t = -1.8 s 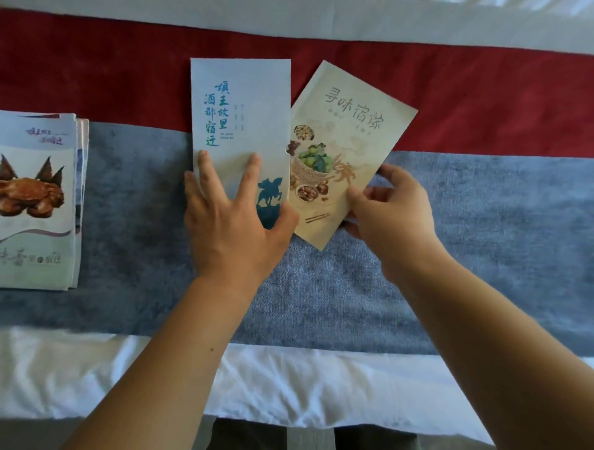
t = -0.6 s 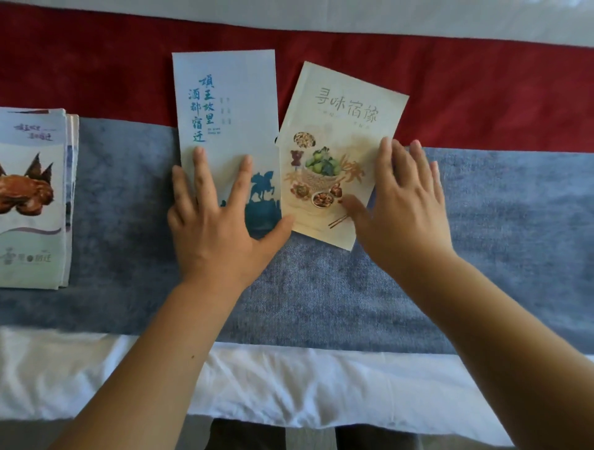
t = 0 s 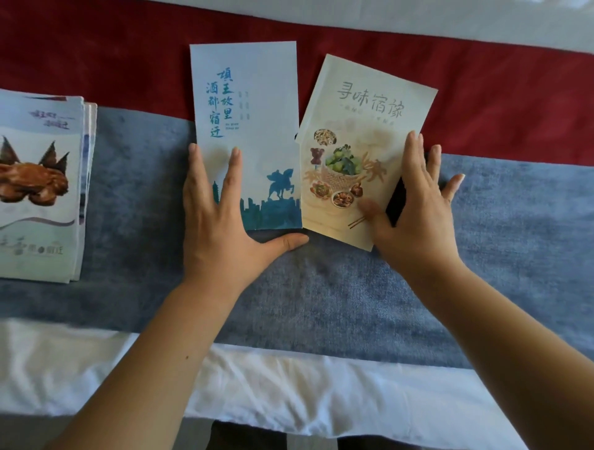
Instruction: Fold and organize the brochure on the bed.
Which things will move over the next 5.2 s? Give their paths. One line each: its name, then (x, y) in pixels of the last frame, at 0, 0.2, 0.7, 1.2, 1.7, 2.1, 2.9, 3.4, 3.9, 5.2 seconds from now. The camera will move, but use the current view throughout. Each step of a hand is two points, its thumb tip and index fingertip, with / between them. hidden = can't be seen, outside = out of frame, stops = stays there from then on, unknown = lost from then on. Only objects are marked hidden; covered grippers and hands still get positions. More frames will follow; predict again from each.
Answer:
light blue brochure with teal horseman: (247, 135) (246, 135) (252, 135) (252, 135) (257, 134) (170, 133) (14, 182) (1, 181) (48, 170) (35, 171)
cream brochure with food drawings: (357, 151) (359, 151) (345, 149) (333, 148) (314, 118) (225, 125) (59, 159) (28, 134) (74, 130) (63, 130)
left hand: (309, 235)/(229, 149) (311, 223)/(233, 149) (310, 216)/(245, 144) (308, 231)/(249, 148) (311, 230)/(256, 144) (224, 233)/(168, 157) (65, 285)/(16, 201) (49, 279)/(1, 195) (64, 263)/(31, 188) (32, 200)/outside
right hand: (364, 198)/(417, 133) (372, 207)/(444, 130) (371, 190)/(396, 125) (360, 175)/(390, 129) (311, 163)/(332, 120) (213, 177)/(236, 126) (49, 227)/(93, 168) (31, 236)/(32, 159) (65, 230)/(61, 173) (32, 199)/(64, 152)

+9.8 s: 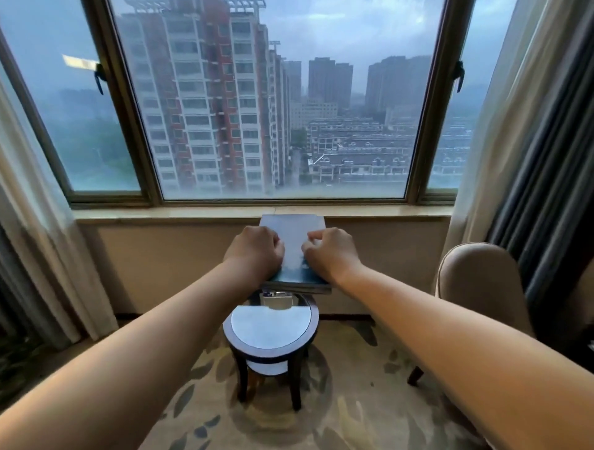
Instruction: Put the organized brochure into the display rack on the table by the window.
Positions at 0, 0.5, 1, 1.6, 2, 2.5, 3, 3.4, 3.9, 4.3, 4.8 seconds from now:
light blue brochure with teal horseman: (292, 249) (277, 225) (273, 246) (269, 284) (273, 302) (276, 325) (274, 329) (274, 328) (277, 323) (276, 312) (278, 307)
left hand: (281, 241)/(277, 246) (267, 209)/(266, 213) (266, 236)/(264, 236) (263, 282)/(265, 272) (265, 303)/(270, 290) (265, 330)/(271, 314) (263, 335)/(268, 318) (267, 323)/(264, 317) (266, 311)/(261, 299) (270, 299)/(263, 284) (268, 288)/(271, 287)
right hand: (310, 245)/(309, 247) (282, 214)/(286, 209) (278, 239)/(278, 236) (271, 280)/(273, 273) (277, 300)/(277, 293) (282, 326)/(279, 320) (282, 328)/(281, 323) (280, 323)/(284, 317) (277, 317)/(287, 314) (280, 306)/(287, 304) (283, 292)/(281, 290)

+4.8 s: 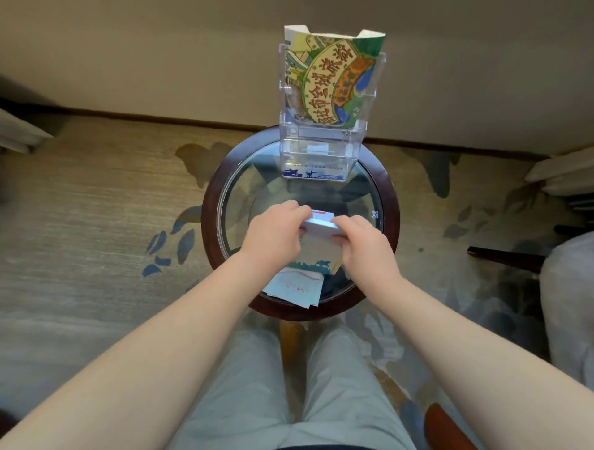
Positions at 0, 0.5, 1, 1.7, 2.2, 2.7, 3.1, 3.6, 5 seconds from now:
light blue brochure with teal horseman: (319, 246) (328, 118) (334, 84) (326, 118) (331, 114) (326, 100) stops
stack of brochures with crab cover: (297, 281) (297, 281) (297, 281) (297, 281) (297, 281) (297, 281) (297, 281) (311, 254) (310, 263)
left hand: (298, 224)/(304, 218) (289, 85)/(317, 67) (305, 28)/(330, 4) (300, 76)/(317, 61) (306, 102)/(324, 47) (295, 157)/(308, 102) (274, 241)/(274, 210) (294, 254)/(276, 242) (287, 246)/(297, 239)
right hand: (337, 236)/(331, 224) (369, 102)/(360, 79) (375, 50)/(363, 31) (359, 98)/(348, 70) (369, 97)/(355, 56) (358, 155)/(361, 96) (339, 248)/(344, 215) (328, 271)/(341, 245) (343, 249)/(327, 245)

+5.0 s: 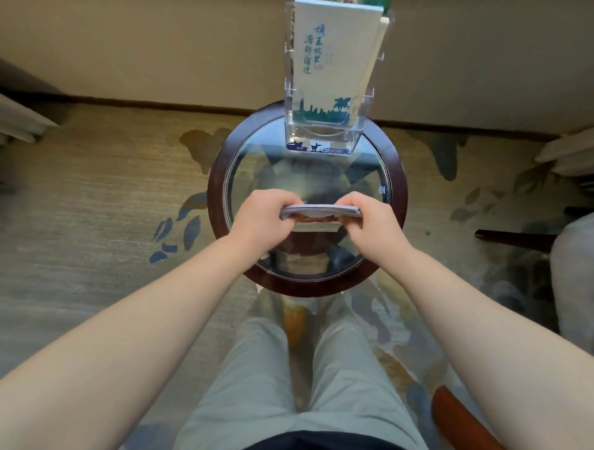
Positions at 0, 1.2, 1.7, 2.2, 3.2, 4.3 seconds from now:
stack of brochures with crab cover: (318, 219) (330, 144) (345, 98) (337, 116) (333, 101) (321, 112)
left hand: (294, 215)/(303, 208) (298, 150)/(308, 141) (323, 80)/(333, 69) (314, 97)/(325, 85) (304, 123)/(304, 53) (296, 131)/(279, 74)
right hand: (350, 219)/(334, 213) (351, 146)/(339, 131) (367, 96)/(356, 75) (357, 113)/(343, 84) (359, 121)/(388, 49) (349, 156)/(372, 87)

